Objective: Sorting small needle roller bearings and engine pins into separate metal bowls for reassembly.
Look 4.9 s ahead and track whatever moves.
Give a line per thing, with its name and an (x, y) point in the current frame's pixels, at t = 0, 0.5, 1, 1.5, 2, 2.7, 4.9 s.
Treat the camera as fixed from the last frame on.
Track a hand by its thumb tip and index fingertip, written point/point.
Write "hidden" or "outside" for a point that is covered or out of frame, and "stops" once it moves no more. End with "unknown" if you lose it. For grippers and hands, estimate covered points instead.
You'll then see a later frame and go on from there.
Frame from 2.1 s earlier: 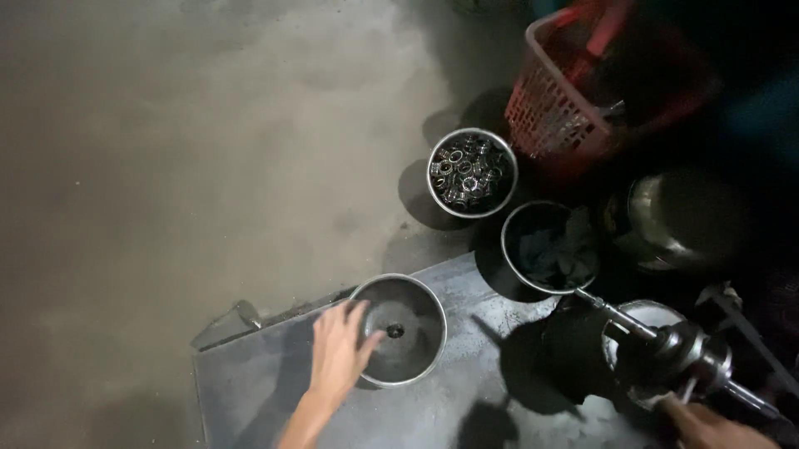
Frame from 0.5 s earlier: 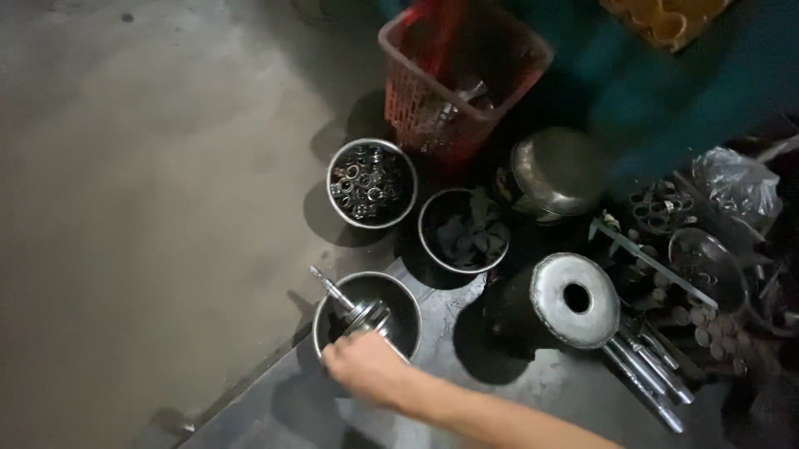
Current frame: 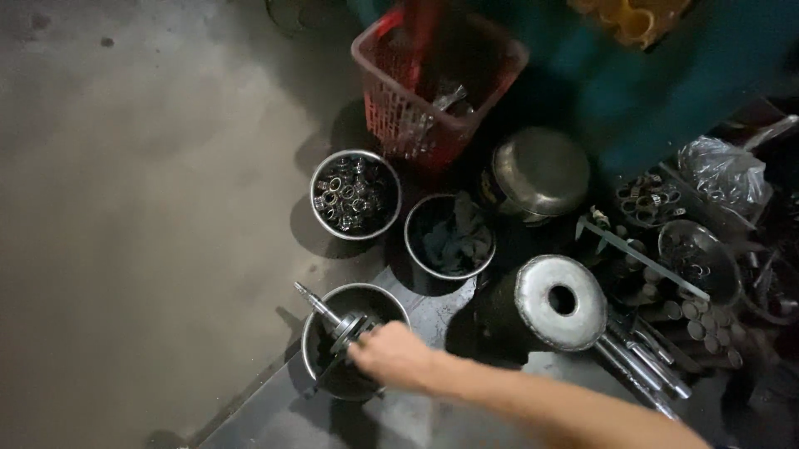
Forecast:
steel crankshaft with connecting rod: (348, 333) (353, 307) stops
steel bowl full of dark bearings: (356, 195) (356, 195) (356, 195) (380, 200) (353, 187) (271, 240) (245, 222)
steel bowl partly filled with shiny bearings: hidden hidden hidden hidden (388, 141) (388, 141) (203, 292)
right hand: (370, 355)/(368, 348) (513, 353)/(519, 346) (567, 323)/(577, 271) (601, 317)/(615, 273) (588, 307)/(590, 273) (584, 309)/(593, 275) unknown

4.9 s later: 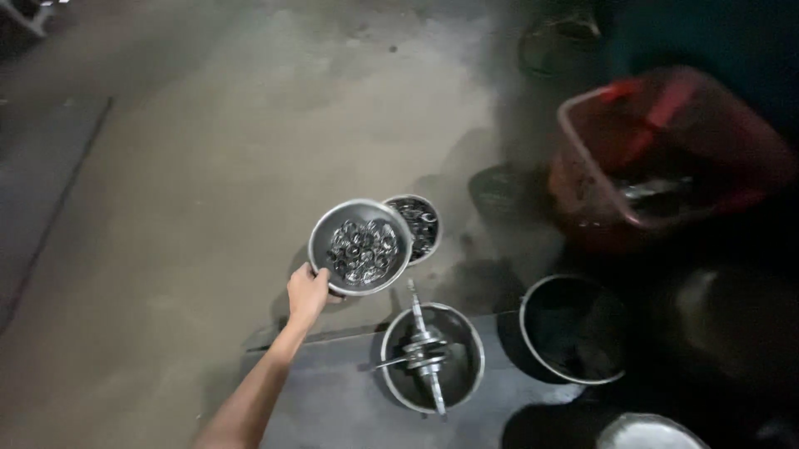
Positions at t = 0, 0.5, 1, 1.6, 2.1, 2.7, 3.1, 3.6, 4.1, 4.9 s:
steel bowl partly filled with shiny bearings: (360, 247) (316, 269) (289, 252) stops
dark steel connecting rod: hidden hidden (367, 257) (345, 276) (341, 279) stops
left hand: (325, 274)/(325, 279) (309, 299)/(308, 302) (334, 282)/(337, 282) (326, 284)/(321, 265) (315, 274)/(330, 269) (326, 279)/(335, 276) (321, 277)/(328, 273) (320, 273)/(325, 275) (323, 275)/(328, 274) (325, 279)/(333, 278)

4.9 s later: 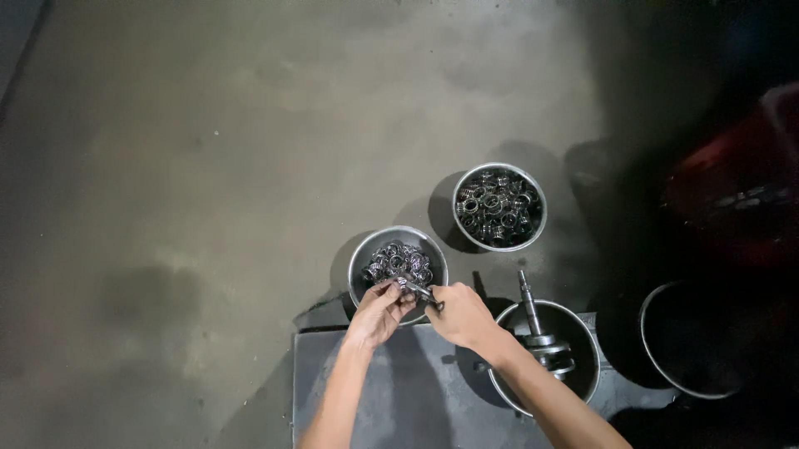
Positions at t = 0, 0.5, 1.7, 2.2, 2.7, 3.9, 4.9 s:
left hand: (398, 284)/(404, 282) (397, 286)/(400, 281) (403, 284)/(404, 278) (400, 283)/(403, 278) (400, 284)/(403, 279) (404, 285)/(410, 282) (412, 287)/(420, 283)

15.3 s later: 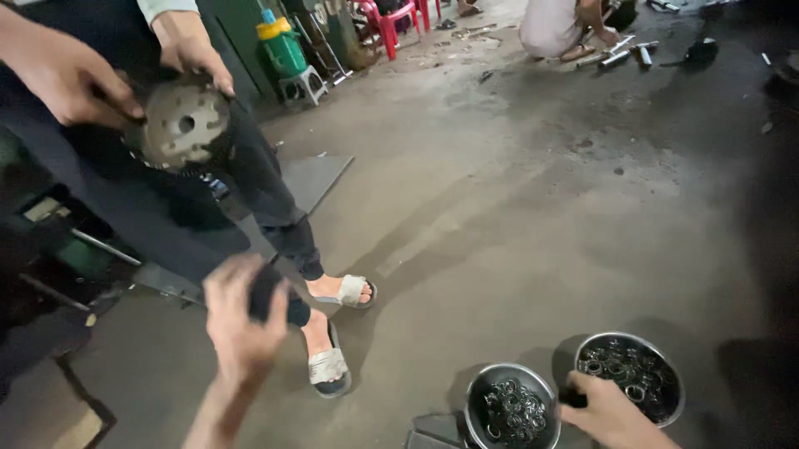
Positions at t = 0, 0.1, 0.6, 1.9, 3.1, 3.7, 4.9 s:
dark steel connecting rod: (571, 395) (568, 386) (581, 384) (539, 377) outside (526, 408) (541, 406)
round geared clutch basket: (182, 123) (182, 123) (167, 253) (320, 426) outside stops
left hand: (283, 287)/(259, 260) (256, 251)/(199, 219) (196, 294)/(165, 268) (298, 433)/(285, 426) (481, 406)/(472, 382) (506, 412)/(503, 387) (522, 398)/(521, 393)
right hand: (564, 410)/(565, 393) (561, 399)/(561, 386) (574, 401)/(571, 392) (528, 394)/(529, 379) outside (537, 426)/(539, 424) (558, 429)/(563, 421)

